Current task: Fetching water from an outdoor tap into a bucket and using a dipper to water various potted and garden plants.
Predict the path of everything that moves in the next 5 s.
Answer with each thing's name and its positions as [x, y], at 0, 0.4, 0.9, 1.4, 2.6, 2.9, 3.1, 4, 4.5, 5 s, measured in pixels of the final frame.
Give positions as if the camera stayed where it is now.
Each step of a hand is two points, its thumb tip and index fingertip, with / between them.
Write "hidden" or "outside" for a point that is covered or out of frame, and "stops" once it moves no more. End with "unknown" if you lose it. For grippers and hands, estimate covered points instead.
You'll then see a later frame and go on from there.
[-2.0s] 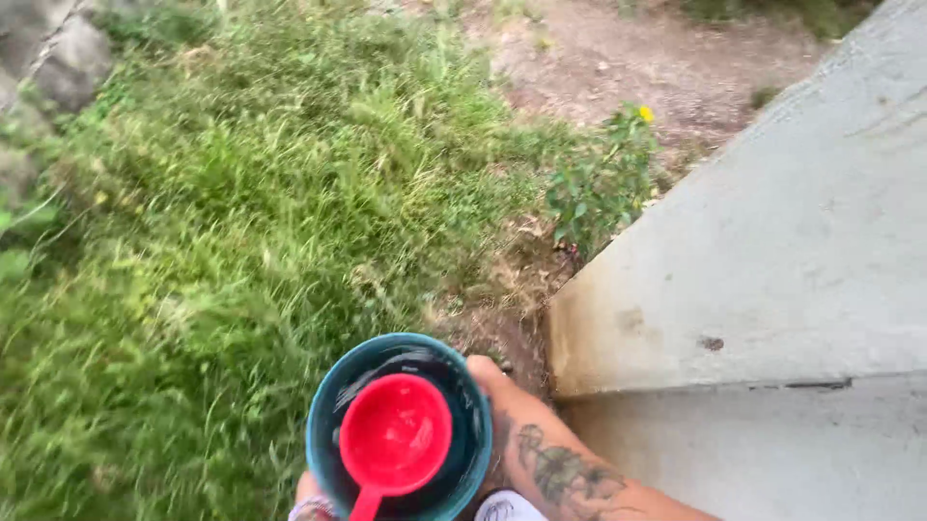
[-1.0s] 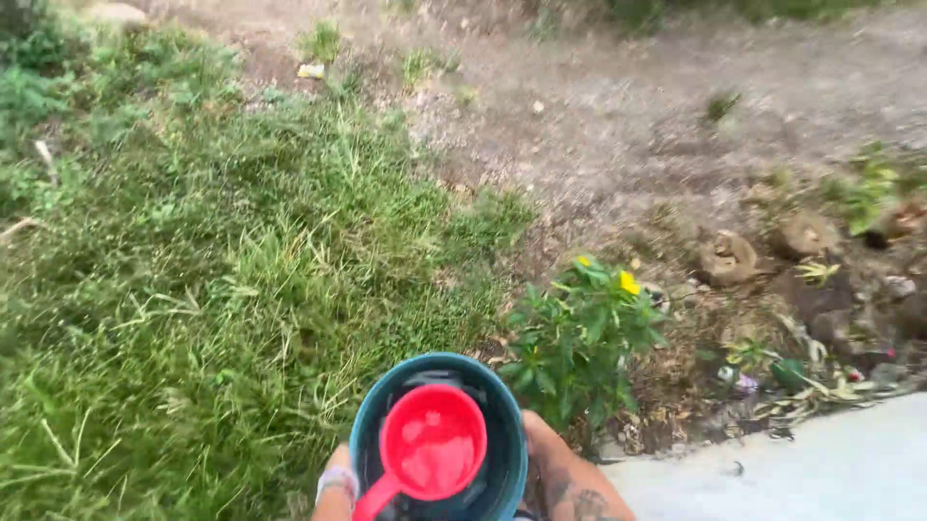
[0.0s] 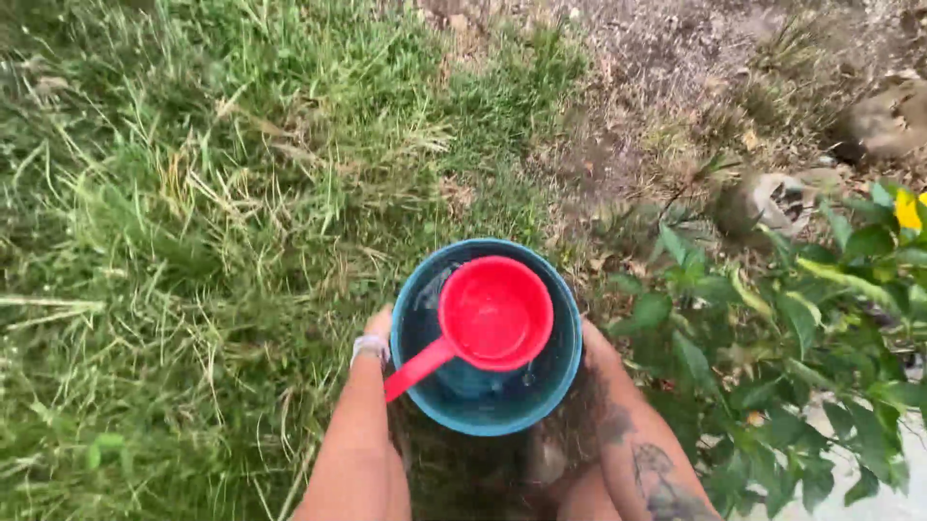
red plastic dipper: [495, 313] [516, 296] [516, 296] [516, 296] [516, 296] [516, 296] [495, 313] [506, 331] [668, 270] hidden
left hand: [397, 308]/[398, 316] [377, 308]/[377, 300] [399, 371]/[417, 346] [376, 302]/[425, 266] [554, 149]/[585, 162] [524, 222]/[542, 237] [498, 253]/[531, 284] [543, 252]/[574, 286] unknown
right hand: [554, 313]/[540, 323] [599, 326]/[584, 329] [537, 368]/[547, 343] [505, 405]/[556, 396] [401, 254]/[387, 266] [444, 254]/[432, 258] [464, 259]/[444, 237] [435, 317]/[433, 324] [480, 288]/[478, 302] outside

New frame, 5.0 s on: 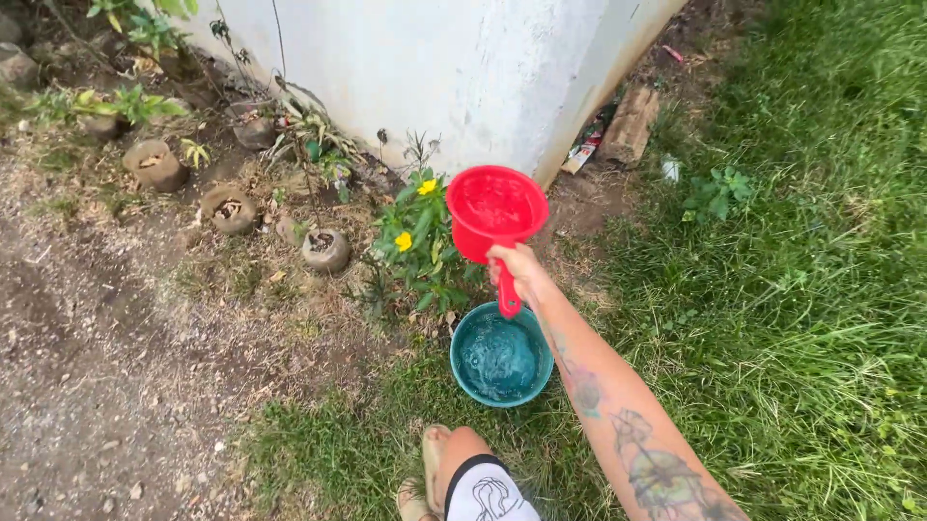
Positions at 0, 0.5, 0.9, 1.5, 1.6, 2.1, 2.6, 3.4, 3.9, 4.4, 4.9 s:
red plastic dipper: [497, 213] [486, 162] [493, 132] [475, 104] [479, 102] [498, 112] [506, 94] [527, 112] [557, 164] [536, 156] [487, 123]
left hand: outside [406, 176]/[408, 170] [456, 153]/[459, 159] [472, 178]/[472, 181] [475, 179]/[472, 181] [483, 156]/[479, 162] [477, 165]/[476, 180] [468, 173]/[483, 173] [454, 168]/[452, 163] [459, 192]/[460, 195] [440, 176]/[442, 175]
right hand: [488, 252]/[494, 252] [482, 191]/[485, 193] [500, 187]/[502, 186] [485, 192]/[494, 192] [490, 192]/[498, 192] [506, 199]/[514, 198] [511, 178]/[519, 178] [505, 190]/[517, 190] [532, 242]/[536, 242] [511, 238]/[520, 237] [491, 196]/[491, 199]

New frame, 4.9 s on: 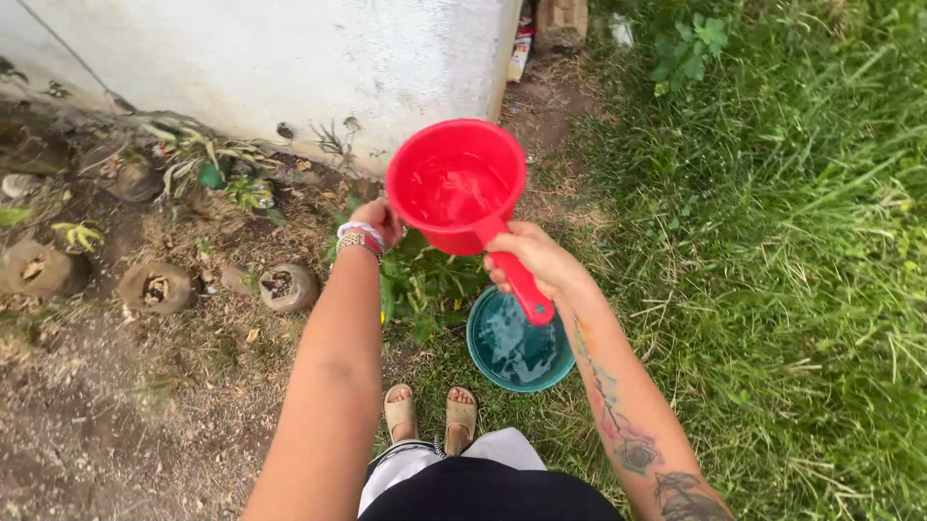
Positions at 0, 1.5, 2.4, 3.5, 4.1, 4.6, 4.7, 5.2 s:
red plastic dipper: [456, 184] [506, 194] [496, 112] [333, 7] [294, 17] [268, 28] [302, 59] [407, 152]
left hand: [391, 192]/[393, 192] [455, 195]/[460, 211] [479, 109]/[486, 109] [354, 79]/[366, 87] [324, 83]/[316, 103] [241, 53]/[228, 68] [193, 38]/[204, 57] [92, 201]/[101, 205]
right hand: [486, 247]/[485, 244] [532, 243]/[531, 243] [501, 149]/[495, 155] [345, 89]/[360, 86] [311, 96]/[325, 90] [311, 81]/[317, 87] [344, 107]/[345, 110] [427, 198]/[429, 196]

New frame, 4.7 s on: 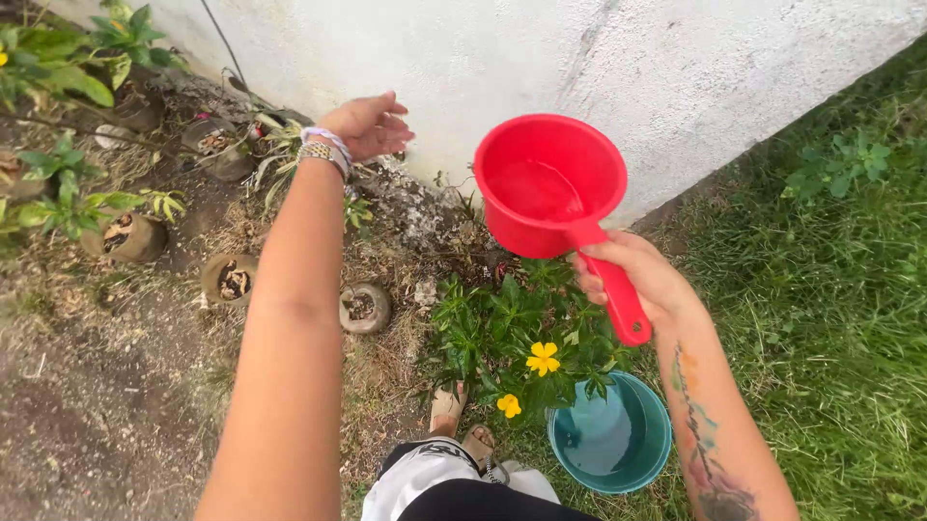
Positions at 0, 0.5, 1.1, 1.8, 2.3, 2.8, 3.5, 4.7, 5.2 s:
red plastic dipper: [549, 184] [610, 284] [347, 216] [241, 208] [282, 195] [267, 200] [264, 202] [226, 196] [282, 220]
left hand: [393, 97]/[397, 116] [243, 236]/[248, 238] [316, 223]/[323, 229] [313, 204]/[316, 214] [310, 218]/[317, 234] [325, 224]/[329, 234] [326, 218]/[325, 235] [298, 208]/[309, 220] [316, 197]/[319, 207]
right hand: [588, 252]/[580, 247] [621, 338]/[619, 333] [401, 329]/[410, 301] [292, 313]/[303, 291] [314, 310]/[331, 280] [300, 311]/[322, 276] [297, 312]/[318, 279] [277, 312]/[292, 282] [318, 306]/[330, 290]

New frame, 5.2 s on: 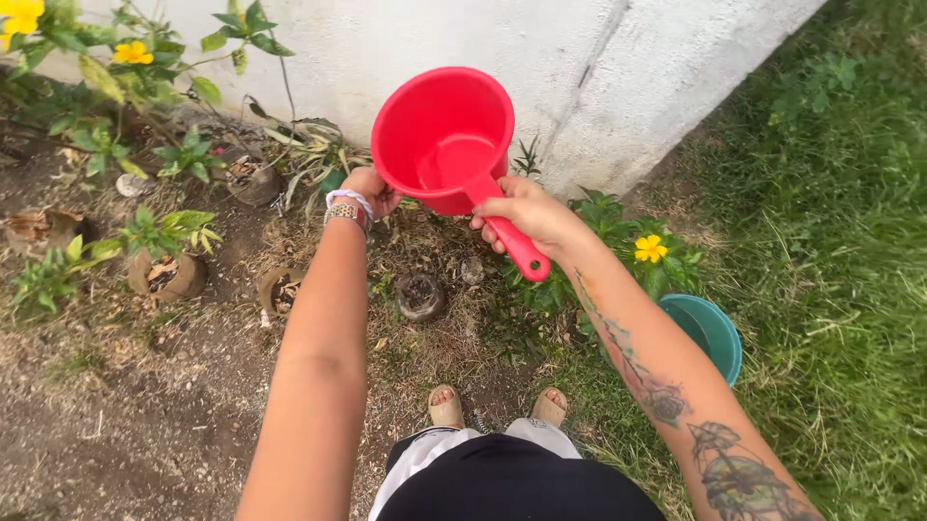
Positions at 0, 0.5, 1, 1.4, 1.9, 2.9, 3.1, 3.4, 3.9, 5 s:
red plastic dipper: [443, 139] [717, 119] [816, 247] [731, 365] [659, 362] [752, 270] [691, 243] [525, 254] [376, 270] outside
left hand: [399, 165]/[404, 173] [603, 184]/[609, 204] [650, 226]/[650, 223] [548, 271]/[538, 261] [506, 327]/[501, 317] [581, 258]/[580, 254] [541, 252]/[543, 248] [329, 333]/[339, 338] outside outside
right hand: [484, 210]/[485, 200] [719, 248]/[738, 220] [774, 316]/[792, 300] [706, 416]/[726, 407] [653, 402]/[665, 392] [739, 348]/[744, 343] [699, 328]/[702, 321] [560, 321]/[560, 317] [413, 325]/[418, 319] outside

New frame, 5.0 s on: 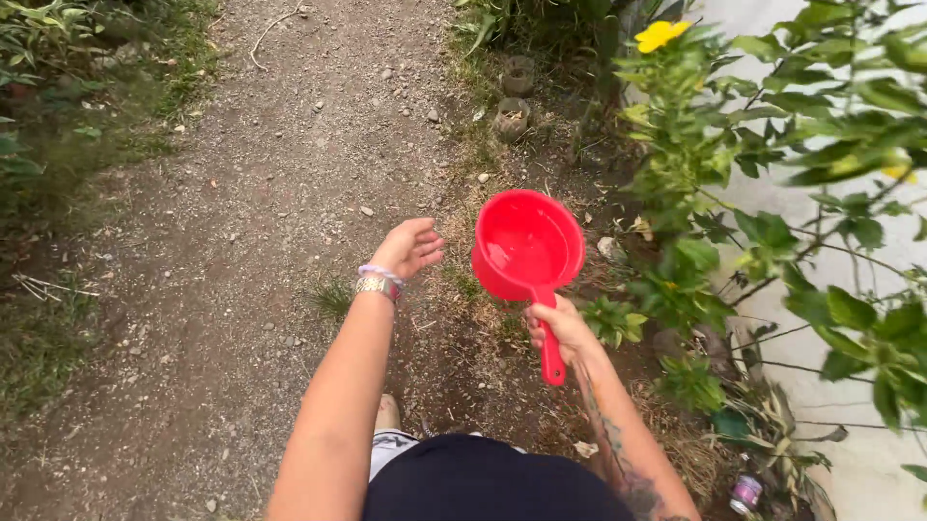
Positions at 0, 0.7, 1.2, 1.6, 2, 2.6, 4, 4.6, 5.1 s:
red plastic dipper: [527, 246] [411, 26] outside outside outside outside outside outside outside
left hand: [426, 218]/[427, 222] [370, 32]/[362, 34] outside outside outside outside outside outside outside
right hand: [529, 312]/[530, 309] [425, 72]/[427, 72] outside outside outside outside outside outside outside

